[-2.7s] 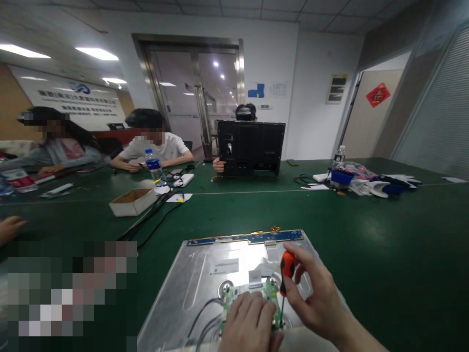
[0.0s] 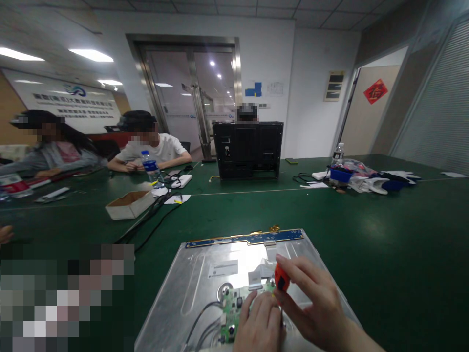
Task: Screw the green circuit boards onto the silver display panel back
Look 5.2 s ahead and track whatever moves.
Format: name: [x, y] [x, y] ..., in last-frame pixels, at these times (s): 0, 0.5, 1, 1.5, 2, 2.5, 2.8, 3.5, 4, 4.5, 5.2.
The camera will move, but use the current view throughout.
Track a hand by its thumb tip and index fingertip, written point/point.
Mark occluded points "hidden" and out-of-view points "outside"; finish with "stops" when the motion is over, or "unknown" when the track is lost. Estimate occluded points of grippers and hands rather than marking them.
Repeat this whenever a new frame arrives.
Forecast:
right hand: [285, 288]/[275, 261] [283, 287]/[277, 263] [285, 287]/[277, 258] [289, 289]/[286, 263] [285, 287]/[281, 266] [287, 286]/[278, 259] [292, 291]/[283, 262] [293, 291]/[284, 264] [293, 293]/[284, 266] [290, 289]/[283, 268] [288, 287]/[281, 256]

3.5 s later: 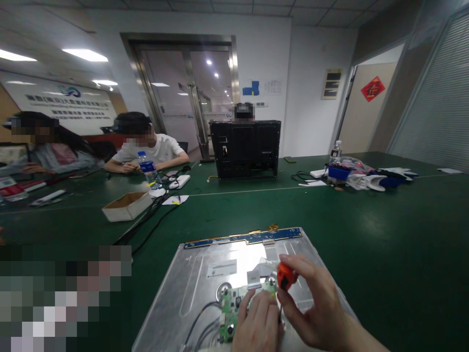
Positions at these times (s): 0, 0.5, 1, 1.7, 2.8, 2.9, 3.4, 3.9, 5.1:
right hand: [291, 290]/[282, 263] [291, 291]/[282, 265] [288, 288]/[281, 267] [286, 286]/[279, 255] [279, 285]/[276, 262] [281, 284]/[276, 261] [282, 284]/[276, 261] [286, 286]/[276, 259] [283, 289]/[279, 266]

